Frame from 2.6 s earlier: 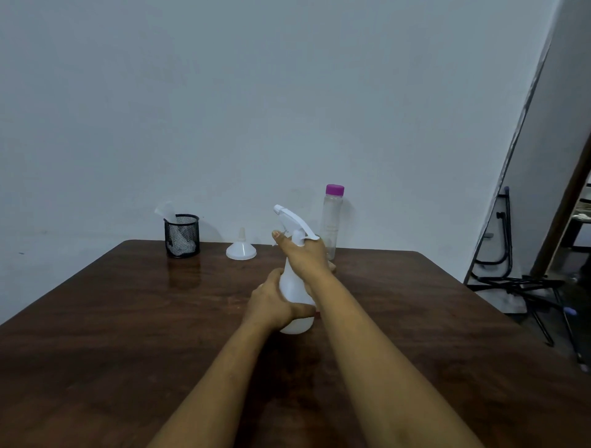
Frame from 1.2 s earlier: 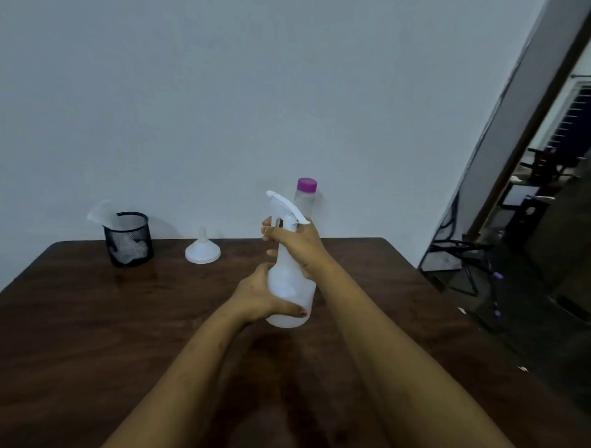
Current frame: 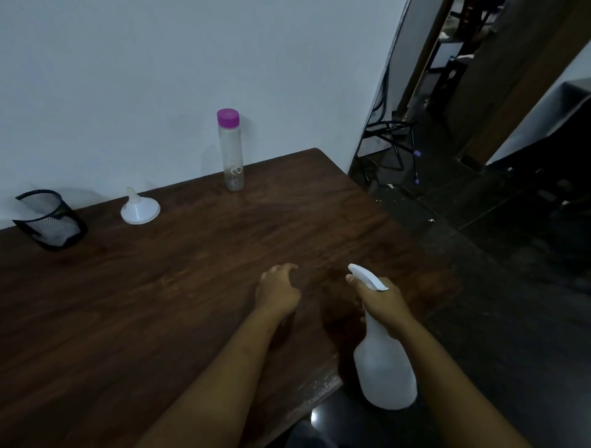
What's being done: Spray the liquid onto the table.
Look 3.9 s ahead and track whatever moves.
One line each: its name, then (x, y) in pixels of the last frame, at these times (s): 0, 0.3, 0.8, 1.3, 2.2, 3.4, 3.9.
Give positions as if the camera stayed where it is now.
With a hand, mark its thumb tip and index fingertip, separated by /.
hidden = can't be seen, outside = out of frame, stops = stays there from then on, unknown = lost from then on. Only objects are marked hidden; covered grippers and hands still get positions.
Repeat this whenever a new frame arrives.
white spray bottle: (380, 349) (391, 349) (409, 349) (417, 347) (399, 339) (387, 322) (335, 212)
left hand: (296, 290)/(295, 266) (313, 289)/(309, 263) (326, 289)/(323, 265) (336, 290)/(332, 268) (339, 288)/(336, 260) (306, 268)/(310, 246) (286, 214)/(286, 197)
right hand: (348, 276)/(354, 281) (361, 287)/(368, 280) (378, 287)/(388, 280) (383, 284)/(395, 278) (366, 277)/(378, 271) (343, 259)/(350, 250) (318, 152)/(330, 164)

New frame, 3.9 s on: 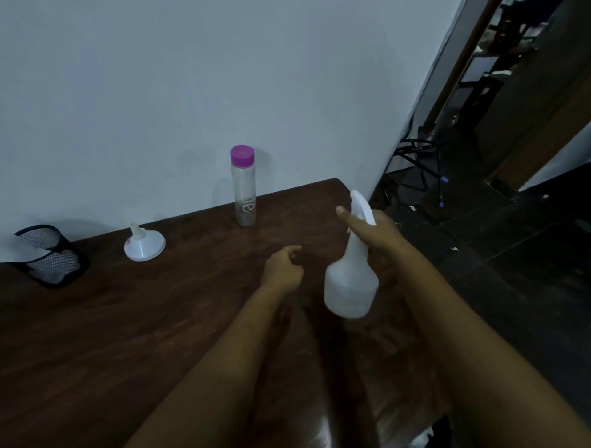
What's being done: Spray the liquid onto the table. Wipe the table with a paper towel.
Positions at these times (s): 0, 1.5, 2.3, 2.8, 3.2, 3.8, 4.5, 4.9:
white spray bottle: (354, 266) (298, 193) stops
white paper towel: (24, 247) (24, 247) (24, 247) (24, 247) (9, 238) (11, 213) (329, 318) (332, 356)
left hand: (298, 266)/(299, 245) (295, 216)/(288, 198) (196, 239)/(186, 225) outside outside outside (261, 337)/(268, 306) (285, 355)/(290, 326)
right hand: (339, 206)/(351, 213) (293, 184)/(308, 154) (251, 221)/(280, 209) (10, 248)/(9, 234) outside/(20, 255) (8, 176)/(10, 191) (324, 307)/(331, 300) (320, 364)/(318, 332)

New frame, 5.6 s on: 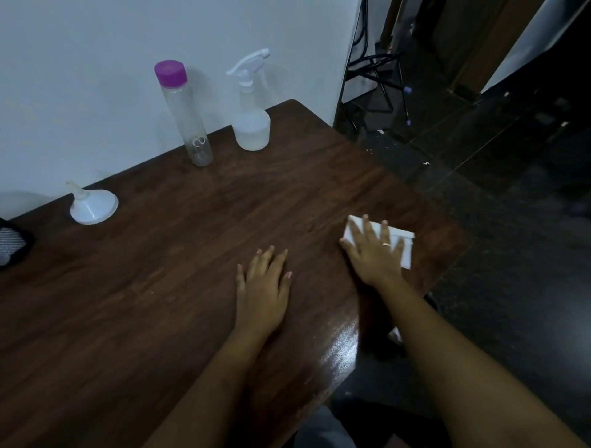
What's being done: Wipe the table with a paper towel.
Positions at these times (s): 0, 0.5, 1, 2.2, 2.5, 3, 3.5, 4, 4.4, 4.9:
white paper towel: (380, 243) (295, 231) (264, 228) (246, 198) (351, 162) (276, 260) (402, 247) (250, 316) (250, 262) (91, 338)
left hand: (287, 269)/(283, 245) (242, 247)/(234, 226) (231, 224)/(221, 208) (214, 196)/(204, 188) (253, 195)/(245, 185) (257, 223)/(253, 208) (295, 263)/(293, 244) (214, 285)/(210, 266) (144, 318)/(137, 298) (37, 377)/(30, 355)
right hand: (343, 240)/(351, 217) (255, 237)/(267, 210) (239, 248)/(231, 229) (227, 221)/(214, 204) (324, 166)/(327, 150) (230, 294)/(232, 259) (369, 247)/(375, 223) (197, 356)/(212, 316) (218, 284)/(216, 251) (52, 395)/(42, 350)

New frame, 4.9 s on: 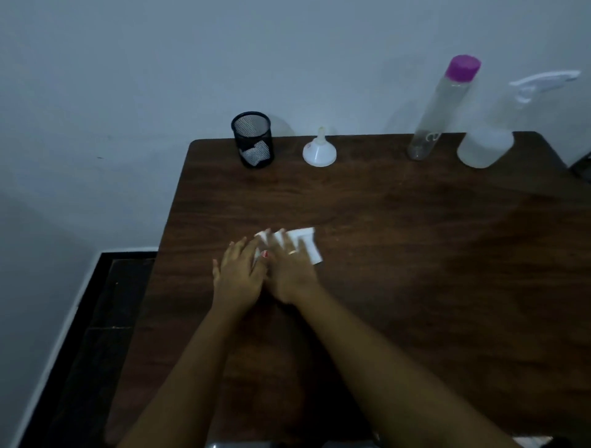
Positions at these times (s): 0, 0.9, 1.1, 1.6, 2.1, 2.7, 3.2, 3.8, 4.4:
white paper towel: (290, 247) (274, 288) (271, 259) (280, 219) (317, 212) (436, 235) outside outside hidden
left hand: (263, 251)/(258, 234) (271, 230)/(273, 219) (246, 205)/(256, 196) (270, 195)/(259, 174) (305, 210)/(310, 182) (436, 209)/(427, 214) outside outside (521, 435)/(521, 432)
right hand: (255, 268)/(259, 235) (237, 314)/(253, 255) (266, 251)/(280, 214) (271, 197)/(289, 171) (331, 221)/(330, 196) (474, 217)/(482, 202) outside outside outside

